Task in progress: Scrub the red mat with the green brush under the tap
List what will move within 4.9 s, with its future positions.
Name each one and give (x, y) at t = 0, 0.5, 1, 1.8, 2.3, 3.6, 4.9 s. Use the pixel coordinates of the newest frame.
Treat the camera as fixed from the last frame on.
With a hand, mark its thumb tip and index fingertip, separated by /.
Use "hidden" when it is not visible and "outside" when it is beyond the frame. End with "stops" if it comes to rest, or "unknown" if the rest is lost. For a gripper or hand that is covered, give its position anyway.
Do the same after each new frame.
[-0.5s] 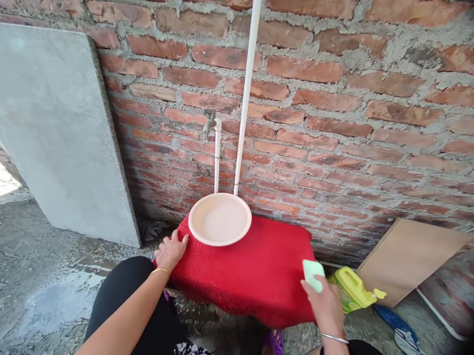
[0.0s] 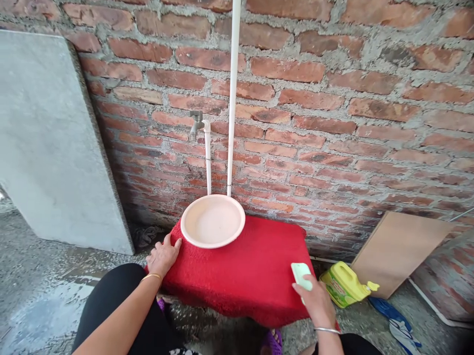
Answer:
light green scrub brush: (302, 276) (244, 267) (320, 270) (313, 268) (242, 266) (268, 256) (262, 246)
right hand: (297, 283)/(302, 279) (244, 278)/(242, 268) (313, 268)/(320, 269) (306, 268)/(312, 267) (241, 276)/(240, 269) (266, 267)/(267, 258) (260, 254)/(263, 247)

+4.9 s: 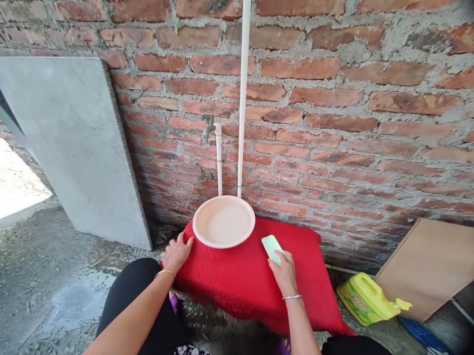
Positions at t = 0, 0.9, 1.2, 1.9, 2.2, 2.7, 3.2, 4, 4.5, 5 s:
light green scrub brush: (273, 249) (334, 276) (256, 265) (255, 266) (319, 268) (297, 260) (258, 260) (293, 254) (251, 269) (273, 272)
right hand: (271, 257)/(274, 251) (326, 275)/(326, 275) (260, 276)/(259, 267) (257, 278)/(256, 269) (311, 268)/(315, 269) (292, 269)/(295, 265) (258, 270)/(257, 263) (288, 261)/(292, 258) (251, 279)/(252, 271) (268, 282)/(273, 277)

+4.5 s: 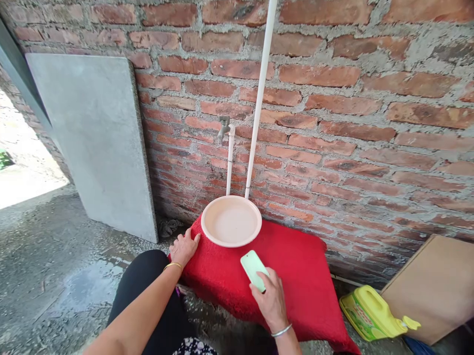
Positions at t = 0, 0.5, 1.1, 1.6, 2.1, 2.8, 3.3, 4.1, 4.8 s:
light green scrub brush: (255, 270) (277, 276) (303, 300) (302, 298) (262, 286) (240, 273) (262, 266) (237, 273) (231, 284)
right hand: (254, 281)/(256, 272) (273, 285)/(277, 280) (295, 303)/(301, 302) (299, 310)/(302, 304) (262, 300)/(264, 290) (241, 289)/(240, 277) (257, 277)/(263, 271) (234, 285)/(239, 277) (229, 296)/(233, 286)

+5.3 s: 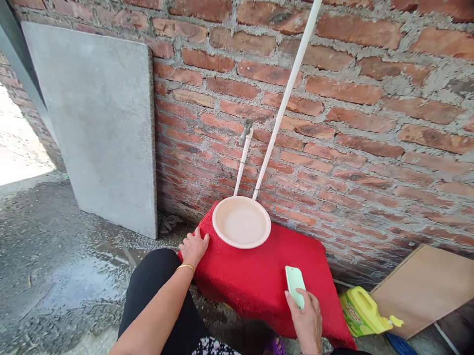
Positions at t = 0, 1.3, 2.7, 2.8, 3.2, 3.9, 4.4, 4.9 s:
light green scrub brush: (295, 286) (319, 288) (321, 263) (320, 263) (274, 246) (278, 243) (295, 240) (310, 245)
right hand: (288, 293)/(296, 290) (311, 290)/(316, 286) (317, 267)/(319, 264) (317, 265)/(319, 263) (272, 252)/(273, 245) (278, 249)/(278, 241) (292, 244)/(295, 242) (304, 245)/(309, 245)

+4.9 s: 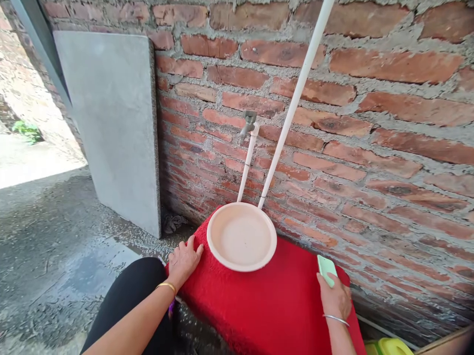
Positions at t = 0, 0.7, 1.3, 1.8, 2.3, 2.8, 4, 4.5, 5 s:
light green scrub brush: (327, 271) (354, 285) (280, 275) (290, 276) (335, 289) (300, 278) (305, 283) (214, 294) (264, 304)
right hand: (319, 271)/(326, 271) (347, 286)/(355, 289) (278, 284)/(279, 277) (288, 286)/(290, 277) (331, 292)/(334, 291) (295, 287)/(297, 279) (303, 292)/(304, 285) (215, 312)/(215, 296) (252, 320)/(254, 307)

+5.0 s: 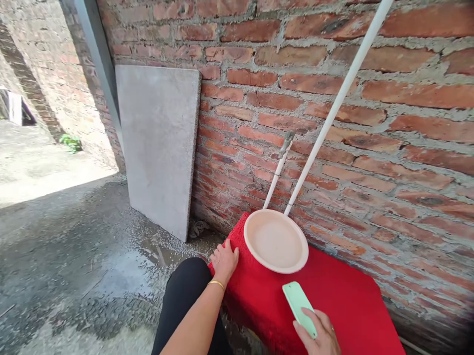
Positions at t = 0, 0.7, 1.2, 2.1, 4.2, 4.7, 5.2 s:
light green scrub brush: (301, 308) (335, 330) (353, 341) (346, 314) hidden (245, 276) (274, 293)
left hand: (235, 249)/(226, 241) (234, 249)/(231, 241) (240, 258)/(239, 249) (248, 267)/(251, 265) (253, 271)/(256, 266) unknown
right hand: (291, 322)/(290, 310) (327, 339)/(330, 330) outside/(354, 348) (338, 321)/(339, 314) unknown

